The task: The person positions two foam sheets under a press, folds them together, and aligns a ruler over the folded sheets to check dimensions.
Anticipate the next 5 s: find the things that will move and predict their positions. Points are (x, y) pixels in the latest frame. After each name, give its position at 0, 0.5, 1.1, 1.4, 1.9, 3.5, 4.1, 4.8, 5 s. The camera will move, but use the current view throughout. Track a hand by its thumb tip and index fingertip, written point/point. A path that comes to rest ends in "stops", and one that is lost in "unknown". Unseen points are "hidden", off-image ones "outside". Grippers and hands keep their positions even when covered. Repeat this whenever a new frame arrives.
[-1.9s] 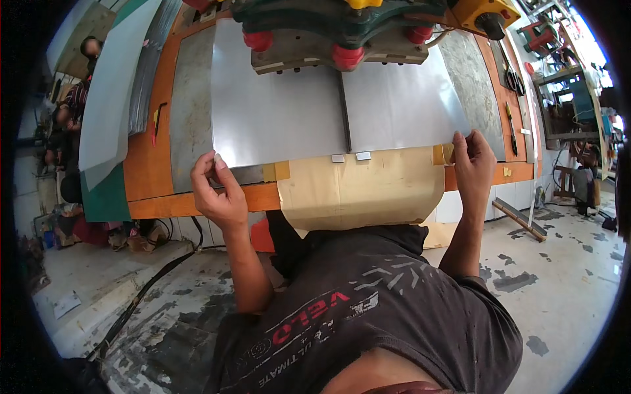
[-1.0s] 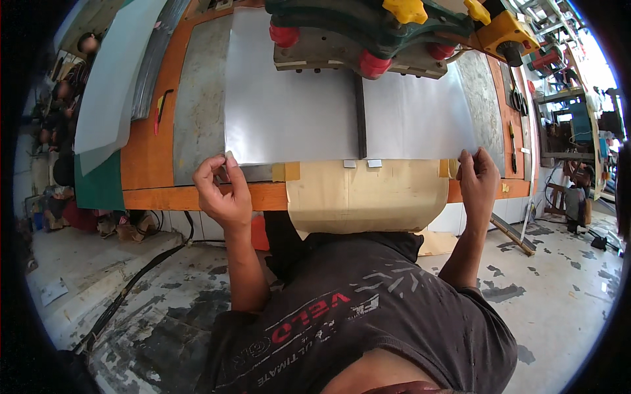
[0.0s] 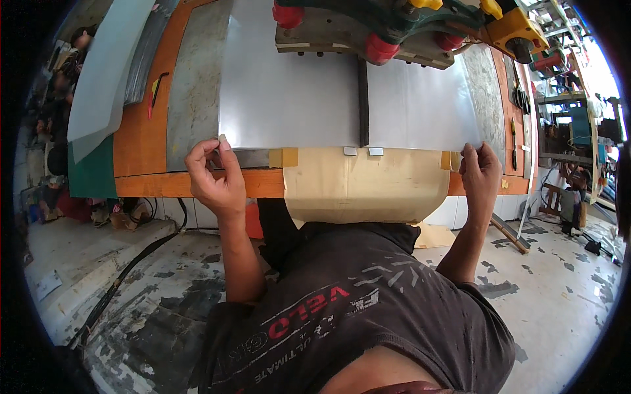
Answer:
left hand: (224, 139)/(213, 140) (225, 139)/(214, 139) (226, 140)/(214, 138) (223, 137)/(212, 138) (223, 139)/(212, 139) (223, 139)/(212, 141) (224, 139)/(213, 140) (237, 54)/(231, 37) (243, 42)/(243, 29)
right hand: (468, 143)/(468, 158) (469, 142)/(466, 154) (469, 143)/(466, 155) (470, 141)/(467, 153) (469, 142)/(467, 154) (468, 142)/(466, 156) (469, 141)/(466, 152) (463, 86)/(468, 72) (453, 73)/(460, 56)

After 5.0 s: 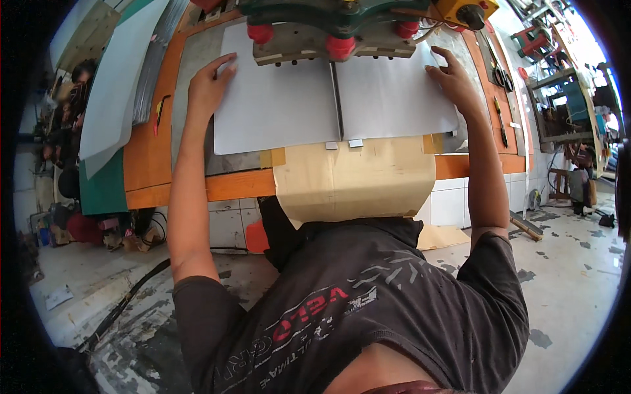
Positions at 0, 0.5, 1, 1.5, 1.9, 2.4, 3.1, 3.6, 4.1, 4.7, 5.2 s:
translucent white plastic sheets with a center seam: (333, 83) (339, 79) (338, 76) (338, 70) (337, 70) (347, 148) (422, 171) (508, 182) (501, 38) (476, 20) (471, 62)
left hand: (233, 65)/(232, 53) (231, 62)/(231, 49) (227, 54)/(222, 40) (231, 55)/(219, 48) (226, 53)/(215, 43) (231, 132)/(213, 111) (314, 164)/(287, 126) (399, 198)/(392, 170) (194, 11)/outside (175, 18)/(183, 11) (202, 48)/(208, 46)
right hand: (427, 65)/(433, 48) (434, 56)/(439, 39) (433, 58)/(439, 43) (437, 51)/(440, 39) (437, 57)/(439, 45) (462, 134)/(462, 120) (522, 169)/(520, 159) (581, 216)/(580, 205) (574, 146)/(574, 133) (573, 131)/(570, 116) (562, 148)/(562, 135)

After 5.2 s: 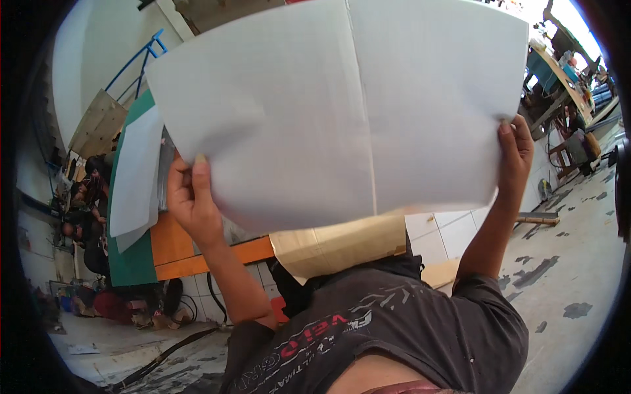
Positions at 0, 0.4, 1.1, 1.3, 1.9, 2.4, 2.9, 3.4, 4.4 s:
translucent white plastic sheets with a center seam: (361, 108) (432, 213) (429, 187) (389, 192) (392, 199) (395, 194) (403, 144) (386, 122) (394, 77)
left hand: (196, 156)/(199, 154) (345, 218)/(339, 208) (370, 215)/(349, 184) (367, 220)/(348, 192) (350, 212)/(354, 200) (374, 218)/(367, 196) (363, 177)/(353, 146) (348, 109)/(330, 92) (359, 83)/(347, 64)
right hand: (506, 123)/(504, 112) (526, 177)/(524, 171) (495, 140)/(489, 133) (428, 190)/(423, 173) (424, 146)/(431, 151) (439, 133)/(437, 139) (471, 97)/(464, 91) (445, 81)/(438, 66) (444, 54)/(439, 54)

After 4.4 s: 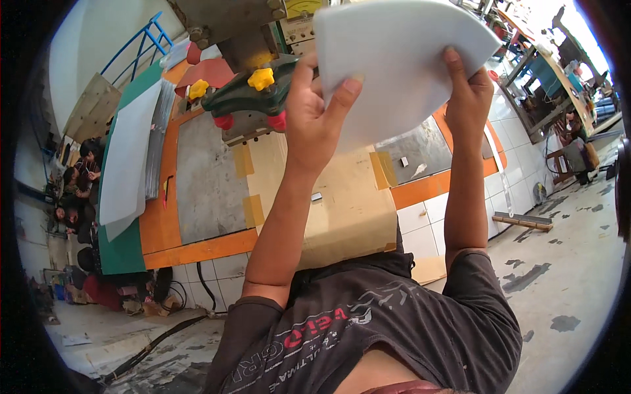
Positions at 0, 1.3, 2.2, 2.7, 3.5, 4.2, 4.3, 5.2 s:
translucent white plastic sheets with a center seam: (394, 69) (396, 70) (390, 79) (384, 83) (391, 72) (321, 114) (308, 123) (300, 133)
left hand: (356, 74)/(344, 53) (353, 77)/(350, 74) (336, 76)/(337, 77) (346, 79)/(343, 76) (351, 108)/(349, 106) (271, 152)/(278, 143) (263, 161)/(274, 153) (258, 177)/(265, 169)
right hand: (450, 49)/(444, 48) (439, 67)/(432, 65) (474, 63)/(448, 57) (449, 77)/(438, 63) (438, 92)/(432, 82) (402, 144)/(403, 108) (387, 154)/(389, 111) (386, 156)/(402, 89)

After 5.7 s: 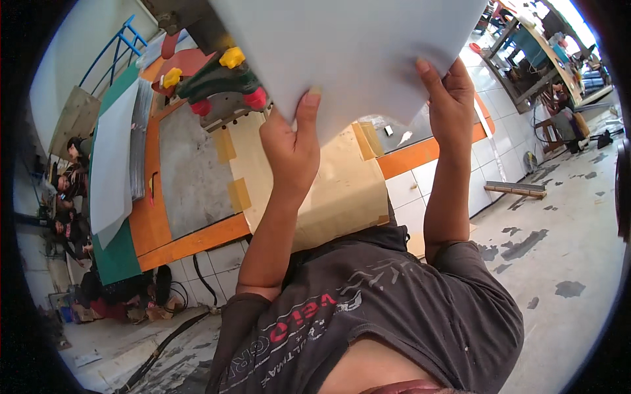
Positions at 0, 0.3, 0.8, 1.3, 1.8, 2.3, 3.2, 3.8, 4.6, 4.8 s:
translucent white plastic sheets with a center seam: (355, 44) (366, 50) (366, 50) (361, 48) (351, 53) (340, 54) (241, 179) (234, 182) (225, 142) (243, 132)
left hand: (314, 90)/(315, 85) (328, 100)/(327, 93) (321, 78)/(327, 76) (319, 68)/(321, 63) (316, 70)/(316, 70) (318, 97)/(320, 93) (215, 199)/(225, 172) (216, 193)/(228, 174) (229, 184)/(222, 164) (238, 182)/(227, 163)
right hand: (423, 58)/(421, 41) (413, 75)/(408, 63) (417, 66)/(410, 57) (411, 58)/(402, 53) (405, 60)/(399, 55) (404, 90)/(399, 84) (346, 194)/(349, 170) (338, 203)/(339, 181) (363, 176)/(356, 159) (373, 180)/(364, 159)

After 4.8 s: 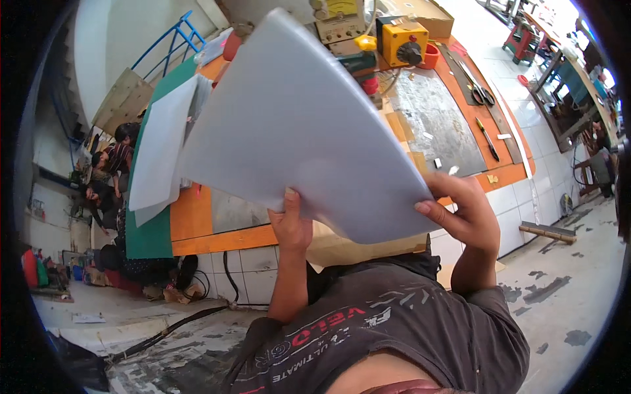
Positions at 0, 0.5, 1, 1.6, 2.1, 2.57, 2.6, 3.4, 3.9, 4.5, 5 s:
translucent white plastic sheets with a center seam: (301, 143) (392, 89) (403, 80) (410, 82) (400, 89) (327, 113) (324, 121) (303, 160) (304, 161) (300, 148) (313, 137)
left hand: (288, 188)/(279, 169) (365, 103)/(361, 97) (366, 95)/(364, 88) (370, 98)/(370, 90) (365, 101)/(364, 94) (235, 144)/(235, 126) (233, 149)/(234, 130) (246, 173)/(259, 160) (241, 176)/(254, 160) (231, 179)/(238, 158) (252, 190)/(257, 169)
right hand: (417, 204)/(411, 184) (466, 73)/(458, 60) (458, 84)/(454, 72) (463, 87)/(457, 78) (453, 98)/(448, 89) (451, 150)/(445, 121) (448, 155)/(441, 122) (435, 167)/(397, 136) (437, 170)/(405, 134) (417, 168)/(409, 136) (403, 227)/(387, 217)

